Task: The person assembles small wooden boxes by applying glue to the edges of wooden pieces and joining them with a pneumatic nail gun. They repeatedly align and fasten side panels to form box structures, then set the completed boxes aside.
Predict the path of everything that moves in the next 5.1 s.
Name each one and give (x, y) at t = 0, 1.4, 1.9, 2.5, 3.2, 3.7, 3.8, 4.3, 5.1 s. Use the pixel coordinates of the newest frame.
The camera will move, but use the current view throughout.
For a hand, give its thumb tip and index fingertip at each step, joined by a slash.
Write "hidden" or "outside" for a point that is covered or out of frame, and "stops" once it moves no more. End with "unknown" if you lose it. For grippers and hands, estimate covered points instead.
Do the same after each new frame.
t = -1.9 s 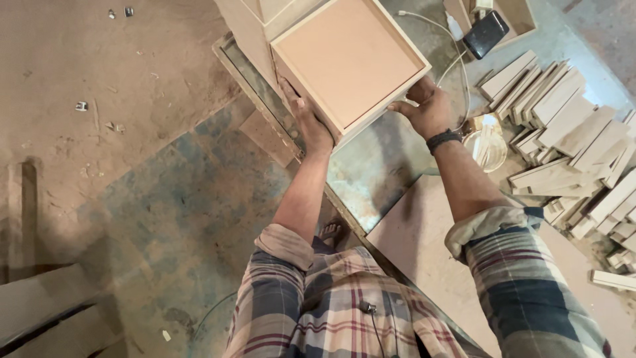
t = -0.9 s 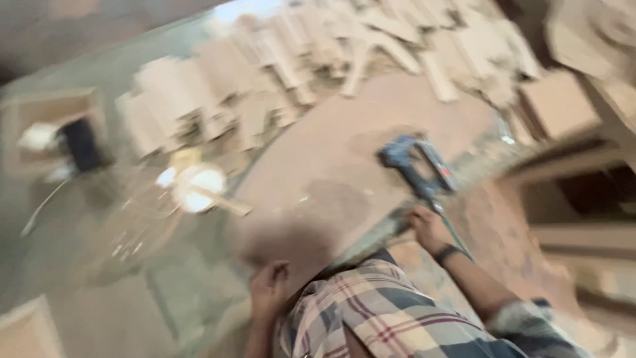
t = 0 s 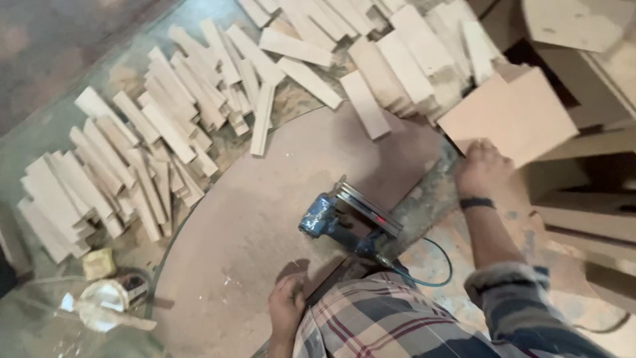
square MDF panel: (509, 119) (407, 171) stops
grooved wooden side strip: hidden (376, 105) (307, 164) (250, 245) (236, 296) (240, 307) (239, 307) (236, 275) (236, 279)
grooved wooden side strip: hidden hidden hidden (257, 256) (236, 304) (238, 312) (237, 313) (236, 278) (233, 283)
left hand: (297, 289)/(303, 277) (265, 202)/(251, 192) (271, 130)/(263, 128) (274, 270)/(250, 259) (243, 316)/(230, 307) (243, 319)/(232, 310) (244, 320)/(233, 309) (238, 301)/(233, 289) (252, 307)/(237, 298)
right hand: (463, 155)/(470, 145) (386, 101)/(376, 95) (314, 150)/(314, 153) (274, 267)/(259, 247) (244, 312)/(227, 290) (243, 328)/(224, 304) (243, 329)/(223, 308) (248, 292)/(237, 270) (246, 292)/(231, 274)

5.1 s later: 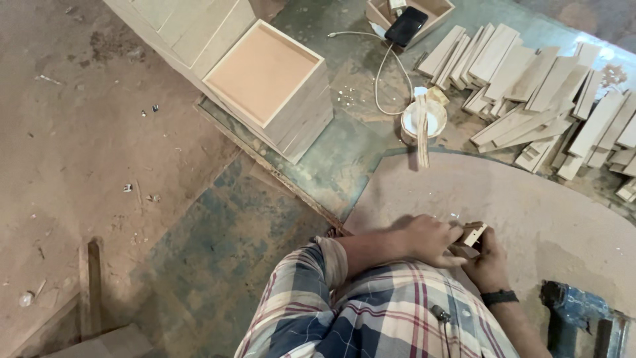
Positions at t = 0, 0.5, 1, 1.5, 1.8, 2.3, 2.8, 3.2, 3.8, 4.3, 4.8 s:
grooved wooden side strip: (475, 235) (470, 211) (474, 219) (482, 227) (477, 232) (475, 233) (431, 228) (366, 201) (366, 205) (388, 217) (430, 212)
grooved wooden side strip: (469, 232) (462, 207) (465, 212) (473, 221) (468, 225) (466, 226) (424, 220) (362, 197) (362, 202) (384, 213) (426, 207)
wooden glue spreader stick: (421, 129) (421, 129) (421, 129) (421, 129) (421, 129) (421, 129) (421, 129) (424, 121) (434, 126) (449, 146) (470, 245)
left hand: (458, 258)/(450, 239) (468, 225)/(468, 220) (473, 219)/(455, 225) (474, 233)/(451, 229) (469, 237)/(456, 239) (469, 244)/(439, 231) (426, 234)/(414, 229) (359, 211)/(351, 208) (355, 214)/(353, 211) (378, 226)/(374, 221) (413, 218)/(407, 213)
right hand: (454, 245)/(471, 227) (460, 246)/(485, 225) (465, 259)/(491, 233) (471, 265)/(499, 233) (468, 268)/(494, 236) (465, 270)/(492, 237) (433, 256)/(432, 240) (423, 142)/(447, 127) (455, 132)/(458, 133) (464, 167)/(460, 165) (470, 258)/(468, 233)

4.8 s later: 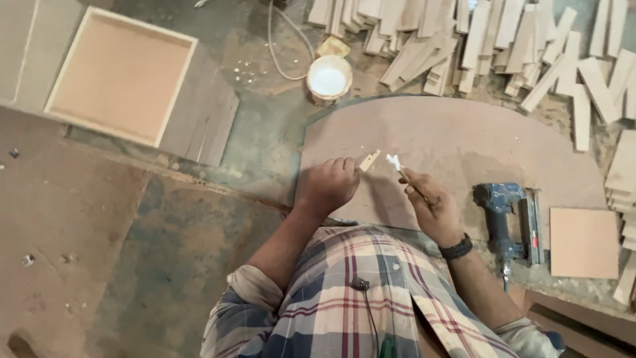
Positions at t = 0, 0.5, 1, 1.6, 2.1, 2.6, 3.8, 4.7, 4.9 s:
grooved wooden side strip: (367, 162) (384, 165) (381, 165) (382, 172) (383, 175) (397, 170) (388, 149) (389, 155) (388, 157)
grooved wooden side strip: (362, 159) (377, 160) (375, 162) (376, 169) (377, 171) (387, 163) (379, 155) (381, 161) (380, 163)
wooden glue spreader stick: (409, 180) (429, 182) (431, 173) (421, 188) (416, 192) (425, 186) (442, 169) (428, 184) (439, 182)
left hand: (354, 173)/(347, 172) (373, 175)/(367, 166) (371, 177)/(365, 167) (370, 183)/(363, 179) (373, 184)/(366, 179) (392, 186)/(380, 185) (386, 160)/(396, 146) (380, 165)/(388, 149) (382, 167)/(388, 153)
right hand: (412, 191)/(404, 169) (423, 186)/(414, 168) (425, 180)/(419, 162) (423, 196)/(417, 180) (419, 198)/(411, 182) (403, 196)/(409, 171) (438, 178)/(441, 153) (424, 193)/(423, 175) (435, 191)/(436, 177)

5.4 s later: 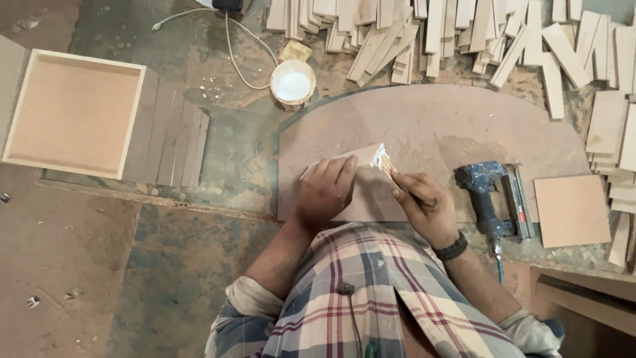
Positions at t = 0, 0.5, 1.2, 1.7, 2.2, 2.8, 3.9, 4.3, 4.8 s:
square MDF panel: (571, 211) (571, 211) (571, 211) (571, 211) (571, 211) (571, 211) (572, 200) (585, 185) (425, 169)
grooved wooden side strip: (352, 159) (301, 158) (155, 160) (249, 139) (276, 130) (427, 160) (436, 160) (429, 169) (437, 172)
grooved wooden side strip: (351, 165) (338, 173) (257, 154) (285, 153) (310, 190) stops
wooden glue spreader stick: (399, 179) (378, 179) (300, 77) (310, 94) stops
left hand: (351, 172)/(354, 158) (331, 178)/(330, 161) (243, 158)/(238, 151) (272, 140)/(260, 143) (280, 117)/(282, 112) (388, 192)/(388, 195) (397, 189)/(399, 171) (395, 190)/(396, 169) (367, 174)/(361, 164)
right hand: (397, 194)/(395, 176) (371, 187)/(368, 170) (291, 84)/(289, 70) (308, 160)/(319, 156) (349, 159)/(350, 147) (415, 184)/(412, 167) (565, 219)/(594, 225) (597, 200)/(603, 190) (450, 182)/(452, 179)

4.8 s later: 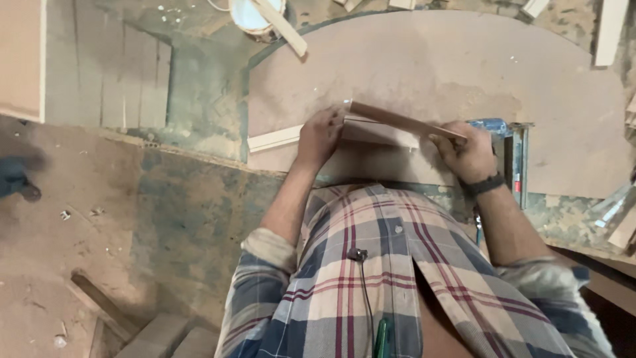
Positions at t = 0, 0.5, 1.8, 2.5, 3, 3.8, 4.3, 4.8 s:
grooved wooden side strip: (380, 135) (380, 134) (382, 132) (393, 139) stops
grooved wooden side strip: (275, 138) (275, 138) (275, 138) (316, 130) (386, 127) (384, 141) (383, 120) (378, 122)
left hand: (343, 122)/(339, 109) (345, 116)/(349, 104) (345, 112)/(352, 108) (318, 142)/(310, 125) (380, 120)/(393, 130) (384, 153)/(389, 153) (353, 120)/(356, 109) (350, 121)/(353, 111)
right hand: (435, 138)/(439, 134) (429, 130)/(433, 127) (424, 123)/(424, 114) (446, 169)/(450, 159) (433, 164)/(438, 135) (410, 165)/(404, 131) (421, 140)/(390, 120) (416, 141)/(387, 123)

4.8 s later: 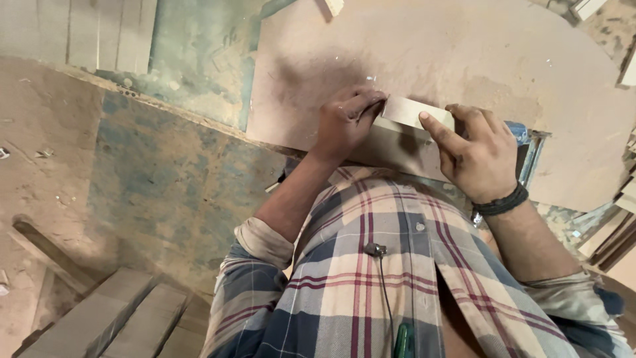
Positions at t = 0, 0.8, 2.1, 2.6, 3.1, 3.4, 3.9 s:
grooved wooden side strip: (417, 114) (398, 115) (384, 106) stops
grooved wooden side strip: hidden hidden (538, 112) (542, 140) (424, 154) (430, 179) (412, 161)
left hand: (377, 104)/(383, 94) (347, 113)/(340, 96) (283, 76)/(273, 63) (374, 82)/(379, 59) (327, 95)/(339, 66) (301, 33)/(311, 12) outside
right hand: (445, 139)/(422, 116) (544, 138)/(559, 118) (547, 152)/(553, 138) (511, 171)/(535, 168) (420, 162)/(442, 158) (412, 162)/(425, 161) (406, 155)/(416, 152)

